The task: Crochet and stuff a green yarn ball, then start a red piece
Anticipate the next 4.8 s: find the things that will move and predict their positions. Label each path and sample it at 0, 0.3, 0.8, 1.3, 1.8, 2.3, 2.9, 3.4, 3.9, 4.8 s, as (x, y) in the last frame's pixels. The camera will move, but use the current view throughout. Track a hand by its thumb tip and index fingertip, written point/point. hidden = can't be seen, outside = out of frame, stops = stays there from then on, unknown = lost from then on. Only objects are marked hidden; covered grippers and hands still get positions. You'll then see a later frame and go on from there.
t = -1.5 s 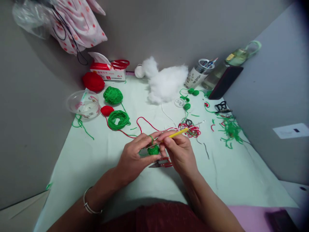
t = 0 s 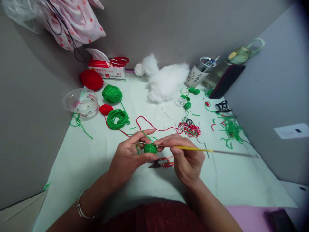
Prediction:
yellow-handled crochet hook: (190, 149) (186, 130) (189, 131) (193, 137) (191, 158) (190, 161) (173, 177) (196, 151) (191, 134) (187, 132)
left hand: (162, 157)/(156, 136) (161, 157)/(156, 134) (159, 156)/(154, 133) (159, 157)/(156, 133) (159, 152)/(155, 134) (157, 149)/(152, 130) (153, 145)/(147, 124) (152, 147)/(150, 124) (151, 149)/(155, 131) (153, 147)/(160, 133)
right hand: (173, 143)/(165, 144) (178, 130)/(170, 136) (178, 134)/(169, 138) (176, 140)/(167, 142) (167, 152)/(157, 151) (165, 153)/(156, 149) (160, 153)/(153, 145) (170, 147)/(164, 144) (179, 136)/(172, 139) (175, 135)/(168, 140)

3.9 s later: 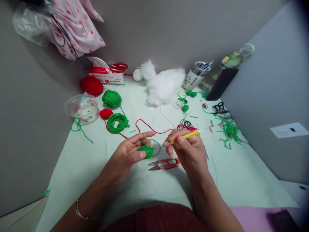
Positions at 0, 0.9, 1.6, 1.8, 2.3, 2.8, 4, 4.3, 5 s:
yellow-handled crochet hook: (187, 136) (184, 134) (184, 134) (185, 138) (174, 181) (188, 152) (186, 147) (181, 140) (177, 136)
small green crocheted ball: (147, 151) (151, 152) (150, 150) (149, 150) (149, 146) (149, 148) (154, 151) (152, 150) (152, 152)
left hand: (150, 152)/(154, 133) (152, 149)/(158, 135) (159, 157)/(154, 136) (158, 157)/(154, 136) (154, 147)/(152, 132) (152, 149)/(151, 128) (157, 153)/(156, 135) (155, 152)/(151, 128) (156, 156)/(154, 132)
right hand: (176, 138)/(169, 141) (173, 137)/(166, 142) (172, 137)/(164, 141) (168, 142)/(160, 145) (157, 152)/(149, 151) (167, 147)/(161, 145) (163, 143)/(157, 144) (162, 141)/(157, 141) (167, 141)/(161, 140)

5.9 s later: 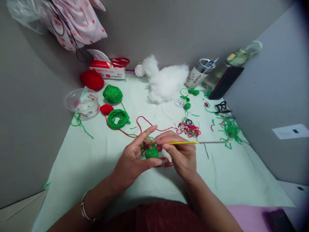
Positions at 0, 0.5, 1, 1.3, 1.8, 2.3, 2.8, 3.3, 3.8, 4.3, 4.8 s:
yellow-handled crochet hook: (183, 143) (183, 140) (181, 159) (175, 181) (169, 181) (183, 163) (189, 145) (187, 132) (185, 140) (184, 135) (182, 147)
small green crocheted ball: (152, 153) (149, 151) (146, 146) (150, 141) (153, 143) (150, 143) (152, 148) (150, 149) (154, 147) (154, 150) (150, 149)
left hand: (163, 160)/(155, 126) (162, 157)/(148, 121) (156, 147)/(146, 122) (150, 141)/(143, 120) (154, 144)/(146, 122) (156, 147)/(144, 120) (155, 148)/(154, 125) (151, 148)/(156, 129) (154, 147)/(157, 129) (160, 155)/(156, 129) (158, 155)/(146, 119)
right hand: (161, 144)/(156, 144) (163, 144)/(158, 144) (160, 149)/(150, 148) (159, 153)/(149, 151) (157, 155)/(146, 154) (160, 149)/(152, 146) (166, 142)/(160, 141) (173, 138)/(167, 139) (164, 141)/(160, 139) (166, 138)/(161, 137) (158, 145)/(154, 145)

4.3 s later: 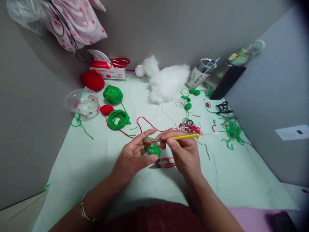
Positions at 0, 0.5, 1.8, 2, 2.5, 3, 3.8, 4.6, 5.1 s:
yellow-handled crochet hook: (185, 137) (182, 148) (183, 135) (179, 162) (195, 152) (172, 176) (193, 143) (184, 141) (184, 138)
small green crocheted ball: (154, 151) (151, 150) (151, 153) (148, 149) (150, 145) (152, 141) (145, 146) (151, 149) (150, 148)
left hand: (160, 157)/(156, 130) (158, 157)/(146, 120) (158, 156)/(157, 130) (155, 150)/(154, 129) (154, 149)/(147, 123) (149, 146)/(149, 127) (149, 148)/(149, 125) (155, 151)/(155, 130) (157, 155)/(150, 125)
right hand: (166, 139)/(162, 139) (159, 146)/(154, 146) (165, 143)/(160, 146) (158, 151)/(148, 151) (167, 146)/(160, 147) (161, 152)/(148, 148) (173, 143)/(169, 142) (165, 142)/(160, 142) (168, 140)/(164, 141)

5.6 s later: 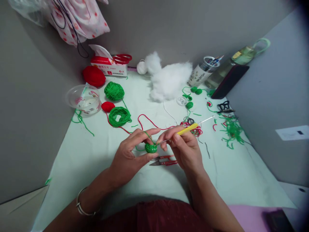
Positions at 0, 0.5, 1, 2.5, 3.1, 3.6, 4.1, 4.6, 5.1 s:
yellow-handled crochet hook: (186, 130) (191, 149) (176, 180) (194, 150) (189, 133) (187, 134) (184, 131) (191, 141) (185, 134)
small green crocheted ball: (151, 148) (149, 146) (155, 142) (151, 146) (149, 147) (153, 143) (154, 145) (155, 149) (153, 147)
left hand: (160, 152)/(161, 132) (158, 150)/(158, 131) (154, 142)/(152, 125) (155, 148)/(152, 120) (149, 139)/(156, 125) (155, 142)/(154, 123) (158, 147)/(152, 125) (156, 145)/(160, 131) (155, 145)/(157, 127)
right hand: (173, 134)/(166, 139) (166, 146)/(157, 149) (155, 153)/(150, 147) (170, 145)/(162, 145) (176, 134)/(170, 136) (172, 134)/(167, 136) (167, 132)/(162, 133) (169, 134)/(164, 135) (166, 136)/(161, 135)

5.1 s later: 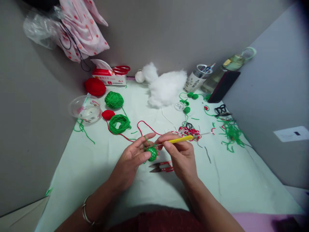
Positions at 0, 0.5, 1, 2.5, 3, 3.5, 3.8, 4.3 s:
yellow-handled crochet hook: (181, 139) (172, 151) (171, 134) (175, 138) (174, 141) (185, 136) (189, 145) (204, 137)
small green crocheted ball: (151, 153) (151, 154) (152, 152) (157, 156) (157, 149) (185, 159) (195, 179) (191, 159)
left hand: (153, 151)/(155, 134) (158, 157)/(144, 125) (151, 151)/(159, 139) (159, 155)/(161, 140) (159, 145)/(156, 133) (116, 132)/(119, 124) (109, 128)/(111, 122) (136, 127)/(161, 154)
right hand: (163, 142)/(158, 142) (153, 149)/(148, 148) (161, 138)/(157, 146) (162, 142)/(151, 143) (160, 146)/(148, 141) (177, 136)/(169, 152) (181, 156)/(175, 177) (191, 139)/(180, 154)

